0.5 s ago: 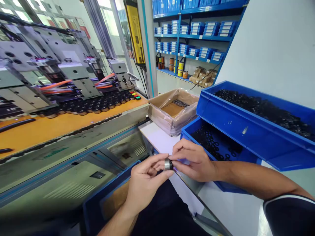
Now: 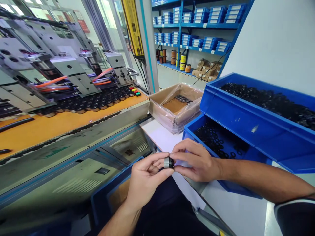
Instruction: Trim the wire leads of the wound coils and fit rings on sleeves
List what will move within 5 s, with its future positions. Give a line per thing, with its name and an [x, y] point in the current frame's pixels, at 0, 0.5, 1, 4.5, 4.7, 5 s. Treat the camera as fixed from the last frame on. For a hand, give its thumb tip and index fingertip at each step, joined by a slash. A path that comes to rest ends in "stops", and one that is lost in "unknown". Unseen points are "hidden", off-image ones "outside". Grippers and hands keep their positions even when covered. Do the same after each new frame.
silver metal sleeve: [167, 163] [166, 163] [166, 164] [137, 162] [143, 159] [160, 164]
left hand: [174, 170]/[169, 154] [172, 170]/[169, 154] [173, 171]/[169, 155] [147, 167]/[141, 154] [150, 165]/[145, 152] [166, 171]/[163, 156]

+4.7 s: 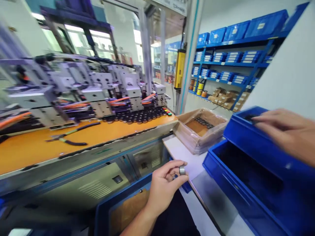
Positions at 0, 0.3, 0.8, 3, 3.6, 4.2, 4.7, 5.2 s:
silver metal sleeve: [182, 170] [197, 179] [197, 178] [195, 182] [180, 176] [179, 180] [179, 182] [183, 184]
black plastic ring: hidden [203, 176] [203, 177] hidden [185, 174] [184, 179] [184, 183] [183, 180]
left hand: [188, 178]/[184, 165] [201, 188]/[200, 171] [203, 186]/[199, 170] [204, 196]/[198, 174] [187, 182]/[183, 168] [187, 189]/[182, 170] [187, 192]/[184, 175] [185, 188]/[185, 178]

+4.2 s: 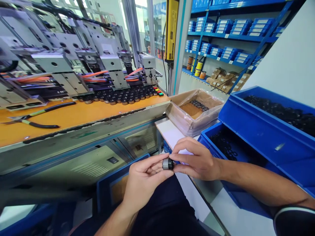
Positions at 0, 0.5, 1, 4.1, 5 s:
left hand: [174, 173]/[169, 155] [174, 176]/[172, 159] [172, 172]/[172, 163] [201, 110]/[200, 107] [166, 145]/[166, 136]

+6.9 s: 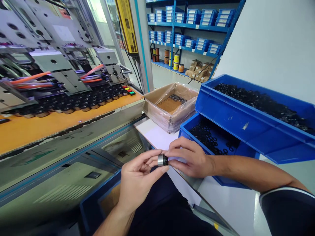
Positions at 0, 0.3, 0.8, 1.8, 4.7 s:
left hand: [168, 166]/[163, 150] [167, 168]/[163, 153] [168, 170]/[163, 154] [168, 170]/[164, 154] [127, 175]/[121, 160]
right hand: [170, 161]/[166, 158] [169, 163]/[165, 157] [169, 164]/[165, 158] [168, 165]/[165, 159] [214, 72]/[220, 83]

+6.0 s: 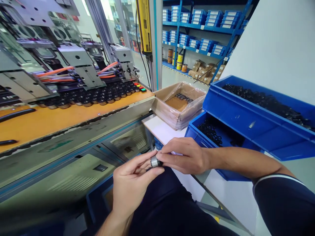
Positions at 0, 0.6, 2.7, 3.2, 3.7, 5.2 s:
left hand: [165, 167]/[156, 151] [160, 167]/[159, 158] [163, 95]/[161, 93] unknown

